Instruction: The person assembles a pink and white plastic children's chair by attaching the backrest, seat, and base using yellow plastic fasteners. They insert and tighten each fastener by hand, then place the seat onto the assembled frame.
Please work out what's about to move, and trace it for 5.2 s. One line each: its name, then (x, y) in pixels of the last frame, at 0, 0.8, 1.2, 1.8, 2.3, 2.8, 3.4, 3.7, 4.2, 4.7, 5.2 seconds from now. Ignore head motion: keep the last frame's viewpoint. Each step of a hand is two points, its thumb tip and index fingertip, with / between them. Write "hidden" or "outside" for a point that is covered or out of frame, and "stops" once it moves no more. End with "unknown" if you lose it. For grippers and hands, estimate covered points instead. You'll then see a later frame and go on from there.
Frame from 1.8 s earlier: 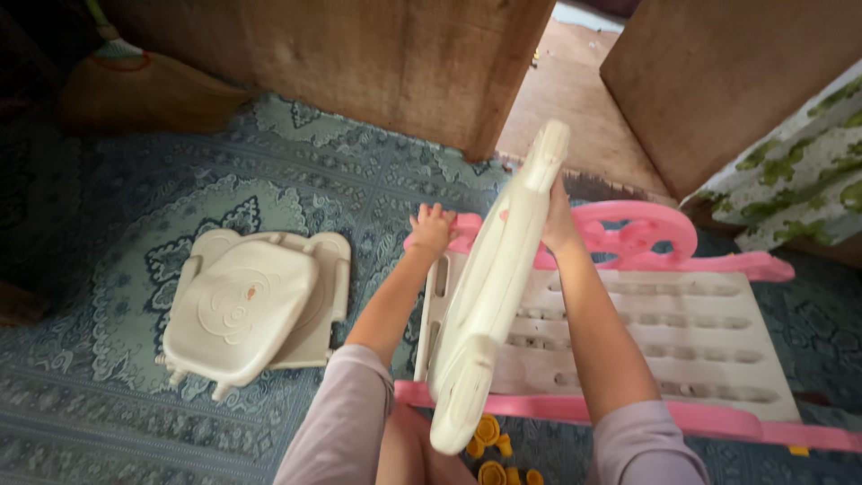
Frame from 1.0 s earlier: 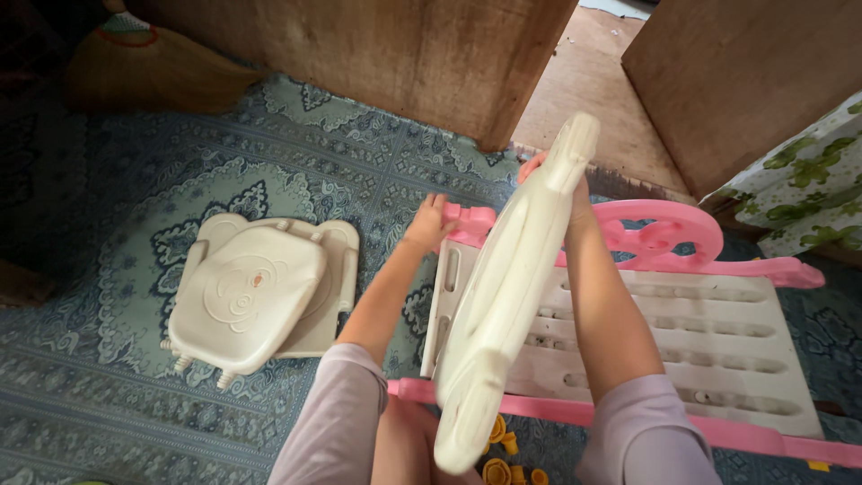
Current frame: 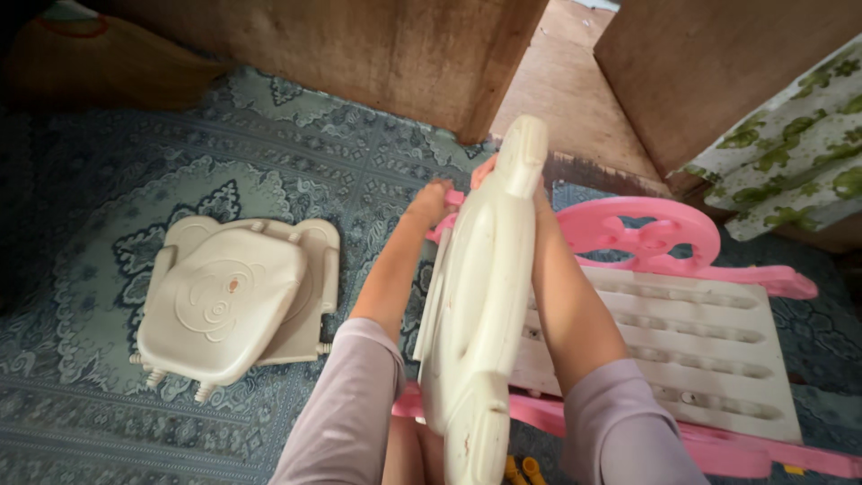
white plastic backrest panel: (485, 296) (474, 282) (466, 278) (465, 278) (466, 274) (476, 268) (484, 262) (484, 262) (484, 262) (603, 222) (614, 205)
pink and white chair frame: (626, 344) (620, 329) (628, 338) (631, 333) (628, 330) (640, 333) (618, 331) (621, 334) (625, 328) (632, 334) (664, 296)
left hand: (457, 210)/(452, 184) (453, 199)/(454, 183) (453, 201)/(453, 184) (451, 199)/(454, 185) (451, 200)/(453, 183) (453, 207)/(453, 186) (448, 216)/(444, 184) (451, 214)/(446, 181) (447, 216)/(446, 182) (475, 190)/(472, 154) (471, 218)/(460, 213)
right hand: (516, 163)/(486, 178) (499, 148)/(475, 167) (500, 148)/(475, 166) (502, 149)/(478, 164) (505, 145)/(478, 162) (509, 144)/(482, 162) (514, 246)/(517, 215) (481, 439)/(487, 379) (451, 413)/(460, 385) (528, 382)/(534, 366) (734, 317)/(696, 323)

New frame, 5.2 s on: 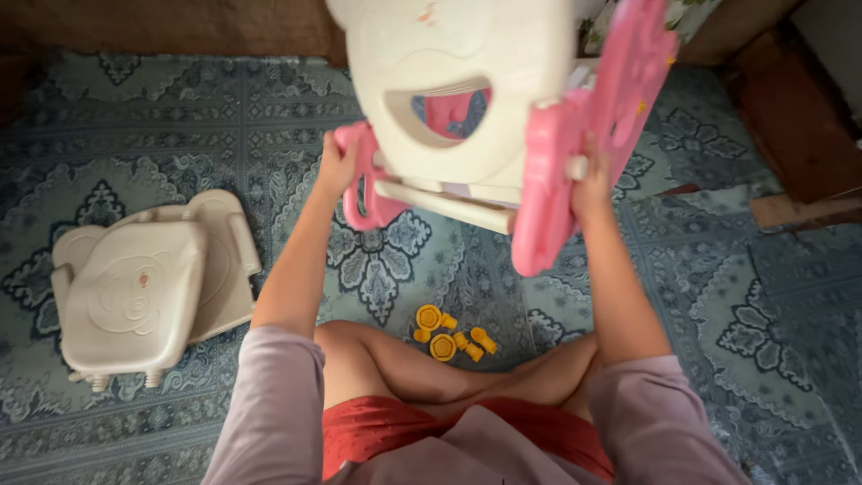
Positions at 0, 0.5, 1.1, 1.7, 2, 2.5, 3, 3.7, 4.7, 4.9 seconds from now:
white plastic backrest panel: (458, 74) (442, 73) (442, 76) (363, 33) (344, 48) (361, 84) stops
pink and white chair frame: (539, 148) (521, 123) (528, 140) (514, 159) (511, 158) (509, 169) (517, 165) (524, 175) stops
left hand: (357, 138)/(348, 137) (365, 156)/(353, 162) (363, 159)/(358, 166) (349, 199)/(344, 206) (352, 211)/(364, 217) (344, 82)/(345, 100) (356, 116)/(309, 105) (371, 135)/(321, 118) (368, 147)/(350, 114) (370, 146)/(348, 111)
right hand: (592, 144)/(572, 163) (625, 15)/(599, 33) outside/(614, 29) (455, 77)/(467, 107) (415, 103)/(429, 134) (412, 108)/(424, 137) (410, 119)/(420, 143) (404, 126)/(426, 126) (408, 142)/(421, 106) (407, 146)/(413, 109)

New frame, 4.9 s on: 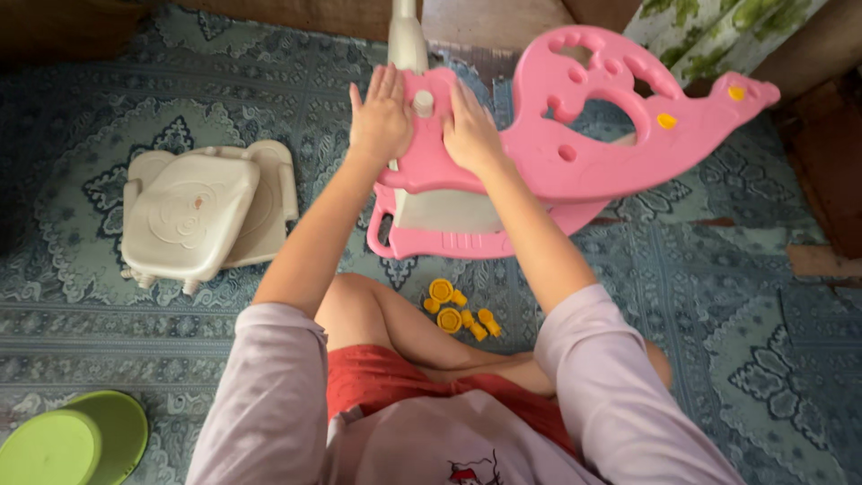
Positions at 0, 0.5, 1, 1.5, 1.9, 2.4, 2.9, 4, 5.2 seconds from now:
pink and white chair frame: (545, 155) (545, 166) (557, 185) (551, 180) (551, 180) (557, 178) stops
large yellow plastic nut: (440, 290) (440, 290) (431, 298) (429, 281) (456, 85) (431, 89) (427, 100) stops
left hand: (409, 107)/(396, 73) (393, 96)/(376, 109) (393, 82)/(384, 95) (414, 100)/(393, 49) (442, 147)/(392, 77) (441, 144)/(373, 89) stops
right hand: (442, 111)/(453, 78) (438, 289)/(427, 286) (439, 302)/(418, 289) (422, 279)/(420, 273) (450, 81)/(452, 61) (426, 97)/(416, 74) (439, 108)/(409, 86) (412, 102)/(436, 90) (421, 120)/(431, 89)

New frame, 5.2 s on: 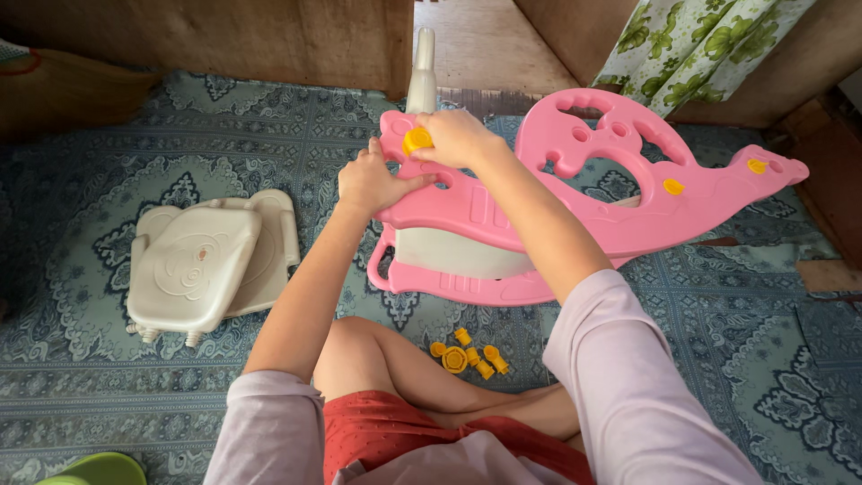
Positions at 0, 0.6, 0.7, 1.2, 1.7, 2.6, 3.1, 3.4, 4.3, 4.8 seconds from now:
right hand: (415, 160)/(423, 132) (400, 147)/(423, 129) (398, 139)/(421, 133) (417, 153)/(414, 129) (397, 141)/(417, 128) (394, 143)/(422, 121) (405, 141)/(414, 125) (400, 133)/(421, 126) (415, 157)/(418, 132) (426, 163)/(414, 134)

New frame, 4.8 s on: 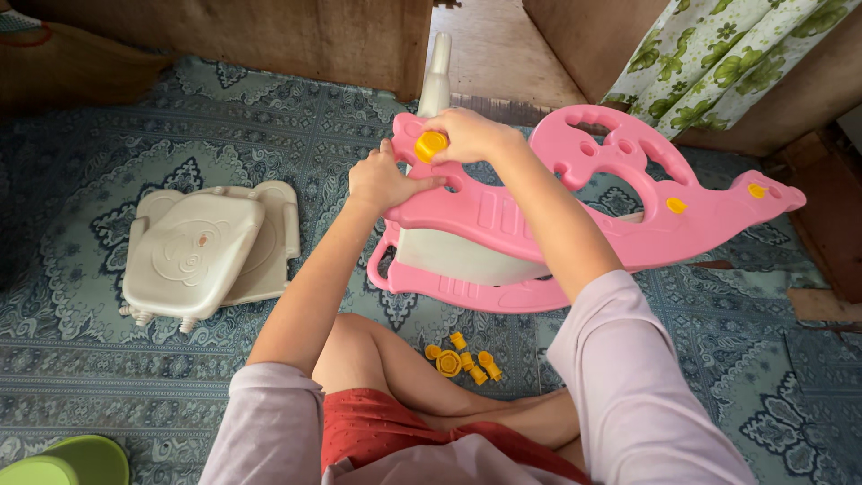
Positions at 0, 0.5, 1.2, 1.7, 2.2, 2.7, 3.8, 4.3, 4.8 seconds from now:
white plastic backrest panel: (435, 85) (435, 85) (435, 85) (435, 85) (435, 85) (430, 85) (414, 62) (402, 102) (389, 131)
pink and white chair frame: (558, 217) (557, 217) (558, 215) (558, 216) (553, 210) (547, 218) (551, 206) (539, 221) (525, 223)
large yellow plastic nut: (431, 145) (427, 147) (427, 141) (427, 142) (420, 259) stops
left hand: (445, 190)/(382, 143) (444, 190)/(382, 146) (444, 188)/(381, 148) (438, 189)/(379, 143) (427, 150)/(379, 131) (437, 89)/(401, 97) (415, 100)/(384, 69) (405, 160)/(371, 130) (391, 205)/(357, 182)
right hand: (435, 165)/(425, 137) (424, 160)/(431, 139) (419, 155)/(433, 142) (420, 154)/(439, 143) (557, 142)/(567, 121) (701, 220)/(745, 240) (675, 258)/(697, 246) (644, 298)/(630, 271) (612, 300)/(587, 281)

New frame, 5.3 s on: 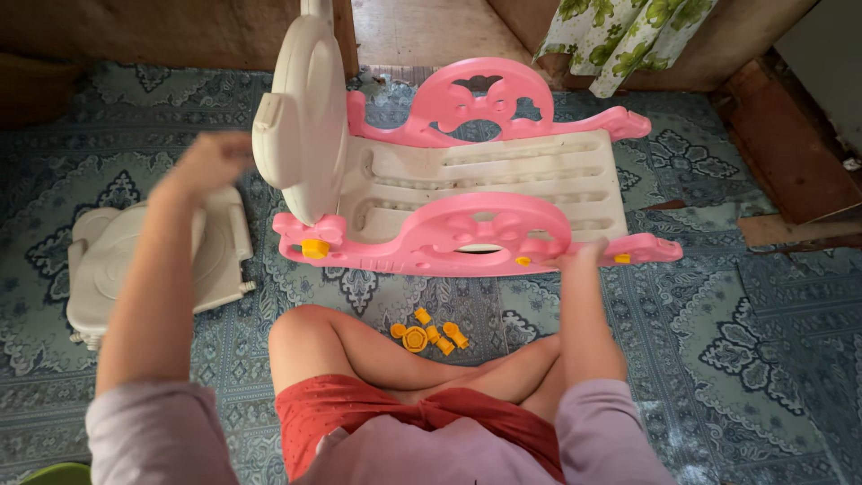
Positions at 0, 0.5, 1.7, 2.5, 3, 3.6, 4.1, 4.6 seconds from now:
white plastic backrest panel: (302, 119) (302, 118) (279, 115) (273, 153) (275, 193) (271, 198) (273, 211) (267, 221)
pink and white chair frame: (478, 189) (480, 179) (486, 137) (476, 136) (466, 166) stops
large yellow plastic nut: (415, 338) (415, 338) (415, 338) (415, 338) (415, 338) (415, 338) (384, 307) (337, 260)
left hand: (252, 161)/(256, 142) (311, 71)/(286, 73) (270, 121)/(252, 96) (270, 220)/(245, 204) (273, 273)/(258, 267) (257, 165)/(246, 155) (264, 206)/(238, 189) (260, 219)/(234, 203)
right hand: (596, 227)/(566, 230) (567, 208)/(559, 253) (644, 168)/(631, 166) (618, 208)/(606, 196) (586, 221)/(575, 220) (422, 355)/(407, 324) (422, 348)/(406, 325) (350, 275)/(339, 243)

